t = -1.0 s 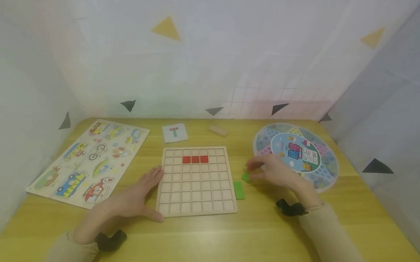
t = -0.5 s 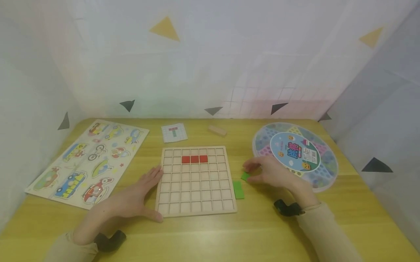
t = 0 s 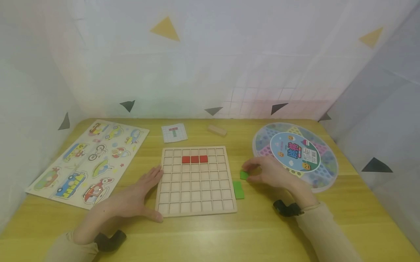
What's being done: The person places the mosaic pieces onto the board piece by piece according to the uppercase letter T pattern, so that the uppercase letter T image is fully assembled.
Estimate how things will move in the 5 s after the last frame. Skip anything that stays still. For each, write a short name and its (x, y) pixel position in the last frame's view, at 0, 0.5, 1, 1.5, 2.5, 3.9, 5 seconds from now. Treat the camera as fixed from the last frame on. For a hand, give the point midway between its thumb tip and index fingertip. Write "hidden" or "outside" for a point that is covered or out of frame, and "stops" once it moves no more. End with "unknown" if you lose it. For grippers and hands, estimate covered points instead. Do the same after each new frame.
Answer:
green square tile: (243, 175) (245, 175) (243, 175) (243, 175) (243, 174) (231, 169) (193, 166)
right hand: (248, 175) (250, 173) (249, 173) (249, 173) (249, 173) (237, 167) (198, 165)

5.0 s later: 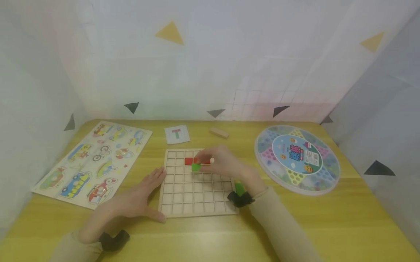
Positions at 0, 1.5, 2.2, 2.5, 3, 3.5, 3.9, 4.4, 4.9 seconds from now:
right hand: (201, 166) (202, 168) (202, 167) (202, 167) (202, 167) (211, 156) (214, 155) (231, 168) (247, 179)

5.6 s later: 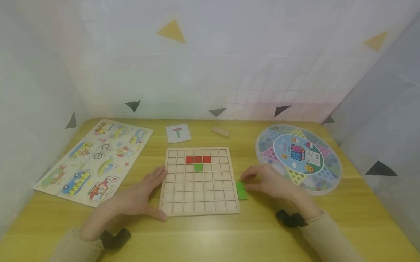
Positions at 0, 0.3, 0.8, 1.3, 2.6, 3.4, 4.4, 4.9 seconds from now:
green square tile: (240, 186) (240, 187) (241, 182) (242, 180) (243, 180) (240, 173) (201, 171) (198, 174)
right hand: (246, 184) (245, 185) (248, 183) (249, 182) (249, 181) (247, 174) (208, 172) (205, 175)

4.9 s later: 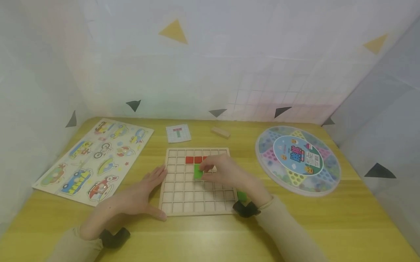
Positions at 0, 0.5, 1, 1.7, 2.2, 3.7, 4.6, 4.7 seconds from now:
right hand: (204, 175) (204, 175) (205, 176) (205, 176) (205, 176) (241, 173) (247, 183) (246, 185)

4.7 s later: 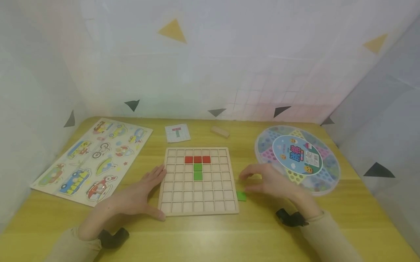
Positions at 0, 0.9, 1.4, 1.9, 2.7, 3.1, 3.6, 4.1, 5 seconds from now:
green square tile: (241, 196) (240, 189) (241, 186) (240, 186) (240, 185) (241, 184) (239, 175) (213, 172) (201, 175)
right hand: (246, 185) (246, 189) (246, 186) (246, 186) (246, 185) (246, 184) (247, 175) (221, 172) (208, 174)

